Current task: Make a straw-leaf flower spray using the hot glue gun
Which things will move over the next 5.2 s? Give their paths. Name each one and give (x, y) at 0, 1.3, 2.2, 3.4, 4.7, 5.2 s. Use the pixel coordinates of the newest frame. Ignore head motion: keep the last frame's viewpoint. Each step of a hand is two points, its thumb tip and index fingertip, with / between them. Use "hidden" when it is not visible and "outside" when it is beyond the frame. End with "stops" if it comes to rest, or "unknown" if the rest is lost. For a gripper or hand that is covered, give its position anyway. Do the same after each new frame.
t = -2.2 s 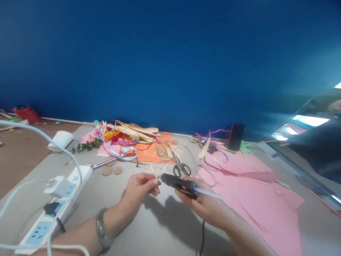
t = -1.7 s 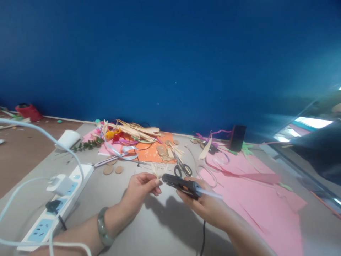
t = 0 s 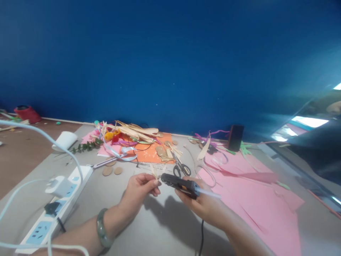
cream straw-leaf flower: (156, 174) (156, 174) (154, 172) (153, 172) (154, 175) (158, 183)
black hot glue gun: (180, 184) (181, 185) (182, 184) (180, 191) (220, 180) (220, 180)
left hand: (159, 179)/(157, 182) (160, 181)/(158, 185) (158, 177)/(153, 181) (156, 177)/(152, 180) (158, 182)/(155, 185) (161, 189)/(158, 192)
right hand: (177, 187)/(182, 196) (177, 188)/(183, 197) (179, 187)/(183, 194) (178, 195)/(184, 202) (190, 190)/(186, 185) (165, 182)/(167, 184)

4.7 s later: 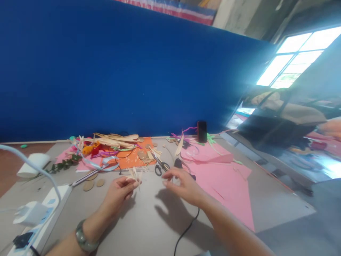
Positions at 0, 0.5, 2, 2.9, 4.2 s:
cream straw-leaf flower: (134, 177) (137, 183) (146, 205) (146, 204) (146, 200)
left hand: (138, 182)/(136, 185) (141, 187)/(139, 191) (139, 203)/(138, 196) (138, 202)/(142, 198) (143, 198)/(145, 199)
right hand: (165, 182)/(163, 179) (143, 180)/(146, 182) (154, 192)/(153, 194) (153, 193)/(152, 197) (153, 193)/(148, 193)

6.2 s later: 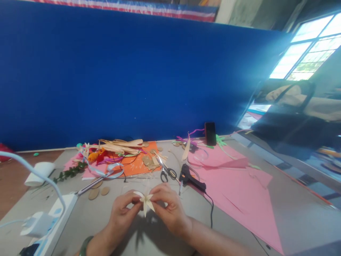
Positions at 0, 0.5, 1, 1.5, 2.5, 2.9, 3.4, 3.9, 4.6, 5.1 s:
cream straw-leaf flower: (146, 201) (147, 202) (147, 200) (147, 200) (152, 184) (160, 170) (157, 178) (154, 170) (157, 175) (156, 179)
left hand: (143, 200)/(143, 209) (143, 200)/(141, 213) (143, 199)/(144, 210) (143, 201)/(147, 207) (150, 189)/(150, 200) (162, 176)/(159, 186) (158, 183)/(155, 194) (156, 175)/(154, 184) (158, 184)/(156, 187) (159, 189)/(157, 187)
right hand: (150, 201)/(148, 204) (148, 202)/(148, 204) (149, 201)/(149, 203) (150, 201)/(150, 204) (157, 190)/(153, 192) (167, 183)/(161, 181) (165, 191)/(159, 186) (166, 186)/(162, 179) (160, 189)/(159, 195) (160, 189)/(159, 195)

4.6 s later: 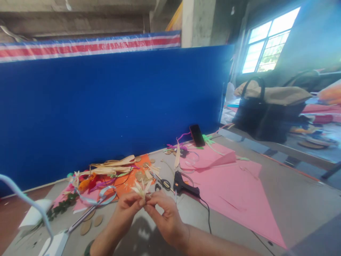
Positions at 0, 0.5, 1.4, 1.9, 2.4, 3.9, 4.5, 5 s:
cream straw-leaf flower: (142, 191) (141, 194) (144, 206) (148, 206) (130, 200) (120, 195) (119, 195) (124, 196)
left hand: (144, 200)/(145, 203) (143, 205)/(144, 203) (145, 207)/(147, 210) (144, 211)/(148, 213) (121, 202)/(128, 204) (113, 196)/(119, 197) (112, 194)/(117, 195) (115, 196)/(120, 197)
right hand: (145, 204)/(146, 211) (146, 205)/(146, 212) (148, 207)/(149, 214) (149, 210)/(148, 216) (150, 206)/(148, 195) (119, 201)/(129, 205) (123, 201)/(130, 198) (127, 205)/(124, 211)

